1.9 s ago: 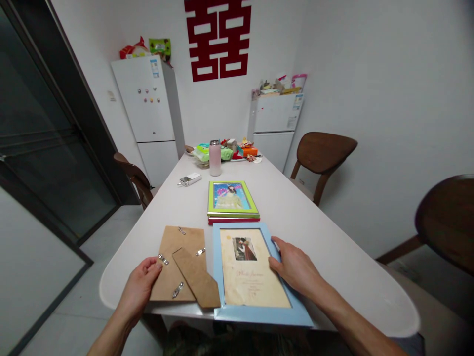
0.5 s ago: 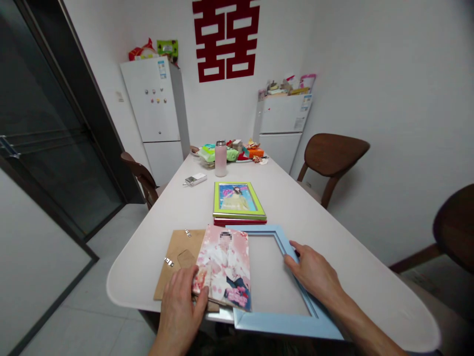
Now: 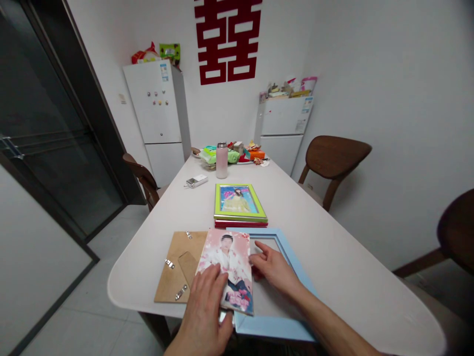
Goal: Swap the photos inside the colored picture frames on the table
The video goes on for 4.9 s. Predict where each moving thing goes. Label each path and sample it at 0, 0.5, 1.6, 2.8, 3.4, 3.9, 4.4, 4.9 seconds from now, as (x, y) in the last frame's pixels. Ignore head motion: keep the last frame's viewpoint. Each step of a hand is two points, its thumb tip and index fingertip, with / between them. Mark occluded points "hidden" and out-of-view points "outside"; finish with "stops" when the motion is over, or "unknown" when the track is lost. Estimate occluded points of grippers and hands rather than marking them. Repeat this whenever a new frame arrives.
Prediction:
brown backing board of the blue frame: (184, 266) (184, 266) (184, 266) (264, 274) (267, 272) (270, 273) (266, 271) (266, 270)
pink portrait photo with cream backing sheet: (226, 268) (232, 249) (265, 273) hidden hidden hidden hidden hidden
left hand: (223, 312)/(228, 276) (227, 266)/(231, 252) (265, 316)/(265, 286) (252, 316)/(249, 283) (271, 334)/(259, 289) (275, 339)/(262, 290) (270, 338)/(262, 292) (269, 336)/(263, 291)
right hand: (250, 257)/(249, 241) (249, 245)/(249, 232) (278, 256)/(271, 249) (299, 308)/(282, 285) (291, 290)/(280, 272) (287, 269)/(282, 261) (274, 305)/(268, 307) (264, 286)/(258, 289)

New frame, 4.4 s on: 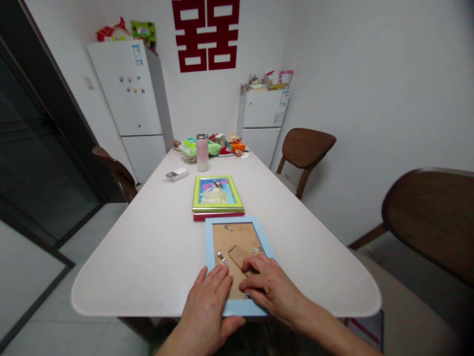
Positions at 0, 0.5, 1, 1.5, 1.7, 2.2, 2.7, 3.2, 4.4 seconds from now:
light blue picture frame: (241, 262) (240, 262) (243, 262) (243, 262) (242, 262) (239, 262) (239, 264) (244, 268) (287, 219)
left hand: (241, 323)/(235, 280) (240, 321)/(237, 279) (236, 310)/(236, 279) (236, 313)/(235, 284) (239, 317)/(234, 286) (241, 320)/(236, 285) (236, 323)/(234, 292) (261, 322)/(260, 286) (267, 243)/(265, 231)
right hand: (246, 290)/(240, 294) (237, 274)/(231, 278) (219, 261)/(222, 262) (233, 227)/(233, 229) (232, 226)/(232, 229) (228, 224)/(230, 227) (229, 223)/(231, 222) (258, 228)/(256, 231) (301, 212)/(300, 206)

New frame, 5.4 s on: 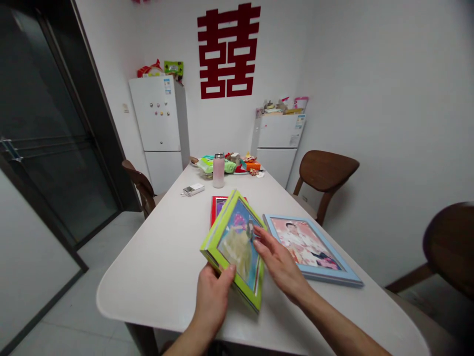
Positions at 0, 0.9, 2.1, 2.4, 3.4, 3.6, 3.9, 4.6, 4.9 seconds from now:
lime green picture frame: (237, 248) (246, 292) (241, 287) (244, 288) (244, 287) (247, 289) (247, 287) (251, 288) (254, 288)
brown backing board of the green frame: hidden (246, 290) (241, 285) (244, 285) (244, 285) (247, 286) (246, 284) (183, 267) (180, 269)
yellow-dress photo with cream backing sheet: (240, 246) hidden hidden hidden hidden hidden hidden (250, 283) (252, 283)
left hand: (235, 265)/(236, 254) (274, 349)/(274, 321) (236, 353)/(237, 319) (238, 350)/(238, 321) (237, 350)/(237, 322) (237, 349)/(238, 322) (237, 341)/(234, 303) (170, 272)/(164, 257) (164, 271)/(160, 253)
right hand: (256, 241)/(252, 227) (274, 283)/(267, 269) (243, 312)/(240, 317) (231, 291)/(226, 291) (233, 250)/(230, 249) (244, 280)/(241, 263) (257, 296)/(248, 274) (275, 279)/(274, 263) (279, 278)/(276, 258)

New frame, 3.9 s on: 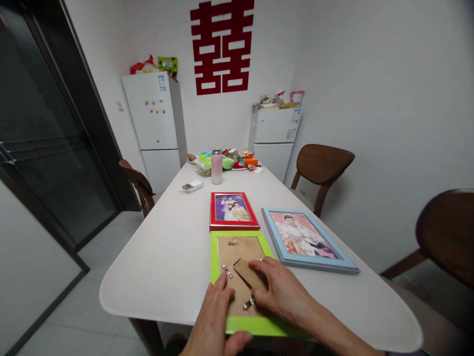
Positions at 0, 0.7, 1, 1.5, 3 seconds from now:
lime green picture frame: (248, 279) (252, 280) (255, 279) (259, 281) (253, 276)
brown backing board of the green frame: (247, 276) (184, 262) (181, 265) stops
yellow-dress photo with cream backing sheet: hidden (251, 275) (252, 274) (253, 269) (208, 270)
left hand: (240, 330)/(235, 294) (172, 267)/(165, 253) (166, 267)/(161, 250) (284, 322)/(283, 279) (215, 311)/(219, 274)
right hand: (258, 286)/(248, 266) (275, 270)/(273, 255) (278, 269)/(276, 250) (274, 260)/(277, 235) (221, 260)/(215, 255)

